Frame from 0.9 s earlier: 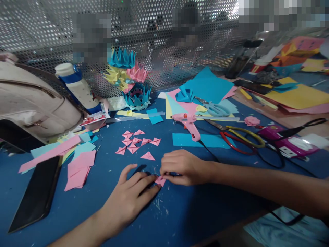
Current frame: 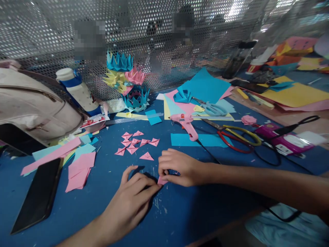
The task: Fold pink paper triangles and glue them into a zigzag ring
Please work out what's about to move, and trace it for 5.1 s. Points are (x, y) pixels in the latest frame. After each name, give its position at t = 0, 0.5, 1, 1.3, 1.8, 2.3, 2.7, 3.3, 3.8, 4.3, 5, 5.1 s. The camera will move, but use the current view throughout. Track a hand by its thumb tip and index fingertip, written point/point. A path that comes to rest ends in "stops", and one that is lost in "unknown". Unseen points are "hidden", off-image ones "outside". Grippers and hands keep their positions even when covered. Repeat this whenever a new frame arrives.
left hand: (149, 191)/(165, 185) (150, 193)/(162, 184) (154, 195)/(162, 183) (157, 220)/(162, 184) (155, 229)/(161, 184) (158, 224)/(161, 185) (153, 222)/(163, 184) (151, 208)/(161, 184) (153, 212)/(160, 186) (158, 203)/(163, 188) (159, 185)/(156, 186) (158, 184)/(155, 185)
right hand: (161, 178)/(165, 179) (159, 179)/(159, 176) (161, 179)/(160, 177) (163, 177)/(162, 179) (164, 178)/(163, 180) (165, 179)/(163, 181) (164, 178)/(163, 178) (164, 177)/(164, 178) (165, 178)/(166, 179) (167, 180)/(176, 180) (160, 188)/(161, 178) (160, 187)/(160, 178)

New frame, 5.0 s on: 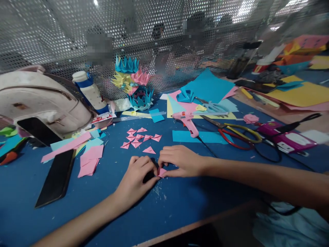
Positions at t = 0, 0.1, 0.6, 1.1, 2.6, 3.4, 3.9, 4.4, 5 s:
pink folded paper triangle: (162, 173) (162, 172) (159, 172) (157, 166) (158, 165) (155, 164) (155, 165) (151, 159) (153, 162)
left hand: (160, 174)/(157, 175) (159, 172)/(156, 174) (159, 172)/(157, 173) (154, 165)/(154, 164) (157, 165)/(154, 169) (155, 163)/(151, 168) (155, 164)/(153, 166) (152, 158)/(150, 165) (151, 161)/(150, 168)
right hand: (161, 176)/(162, 169) (160, 176)/(162, 168) (159, 178)/(159, 173) (157, 168)/(159, 167) (157, 170)/(155, 165) (156, 166)/(158, 166) (155, 164)/(159, 167) (159, 164)/(152, 158) (161, 149)/(154, 144)

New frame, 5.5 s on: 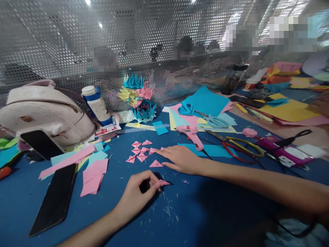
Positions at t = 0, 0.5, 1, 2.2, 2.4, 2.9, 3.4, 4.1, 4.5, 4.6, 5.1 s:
pink folded paper triangle: (163, 183) (164, 184) (162, 185) (162, 184) (158, 182) (154, 175) (146, 168) (149, 170) stops
pink hot glue gun: (191, 133) (191, 133) (191, 133) (191, 133) (191, 133) (191, 133) (191, 127) (184, 156) stops
left hand: (161, 181)/(160, 189) (161, 183)/(160, 189) (162, 182)/(161, 189) (162, 183)/(160, 189) (158, 181)/(156, 184) (150, 173)/(151, 175) (144, 168)/(143, 169) (143, 170)/(144, 171) stops
right hand: (163, 163)/(155, 150) (147, 162)/(140, 159) (143, 151)/(142, 152) (147, 141)/(142, 142) (155, 151)/(152, 154) (202, 146)/(203, 141) (187, 134)/(187, 134) (184, 166)/(182, 169) stops

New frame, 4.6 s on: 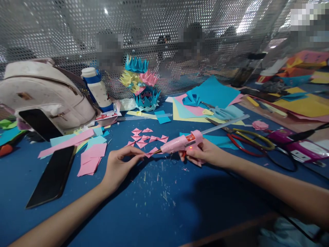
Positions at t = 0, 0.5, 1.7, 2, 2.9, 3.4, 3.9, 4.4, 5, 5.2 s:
right hand: (184, 151)/(182, 157) (184, 150)/(182, 157) (181, 148)/(188, 159) (181, 148)/(190, 159) (183, 149)/(196, 161) (182, 148)/(192, 159) (183, 149)/(196, 163) stops

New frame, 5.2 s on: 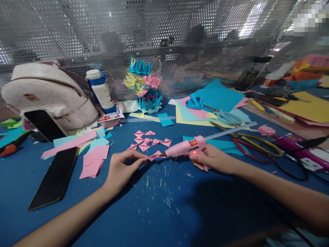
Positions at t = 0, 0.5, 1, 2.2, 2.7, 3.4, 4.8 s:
pink folded paper triangle: (151, 158) (151, 159) (149, 157) (144, 155) (144, 154) (159, 174) (150, 158)
pink folded paper triangle: (158, 154) (158, 154) (158, 154) (156, 155) (156, 157) (160, 161) (159, 154)
pink hot glue gun: (189, 146) (196, 129) (196, 124) (201, 126) stops
left hand: (146, 157)/(147, 159) (145, 157)/(147, 159) (143, 157)/(143, 159) (141, 156)/(140, 156) (142, 156)/(141, 156) (152, 172)/(156, 175) (151, 159)/(146, 161)
right hand: (188, 156)/(201, 168) (191, 134)/(189, 141) (195, 131)/(196, 130) (158, 155)/(159, 156) (157, 157)/(158, 157) (159, 161)/(164, 160) (159, 154)/(160, 155)

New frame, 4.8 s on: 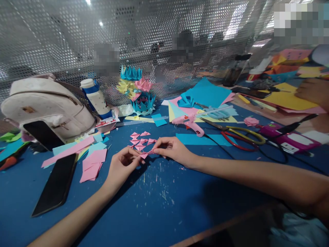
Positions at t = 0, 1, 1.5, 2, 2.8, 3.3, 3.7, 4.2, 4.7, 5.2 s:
pink folded paper triangle: (153, 151) (151, 155) (152, 156) (152, 161) (153, 161) (153, 161) (152, 161) (152, 163) stops
left hand: (144, 156)/(140, 158) (144, 155)/(140, 159) (145, 158)/(143, 150) (149, 161)/(147, 158) (149, 160)/(147, 155) (148, 155)/(146, 158) (147, 158)/(146, 158) (147, 159)/(145, 162) stops
right hand: (152, 151)/(154, 152) (150, 156)/(154, 156) (150, 157)/(152, 155) (149, 161)/(152, 160) (149, 161)/(153, 160) (149, 161)/(153, 160) (149, 161)/(153, 160) (149, 163)/(154, 162) stops

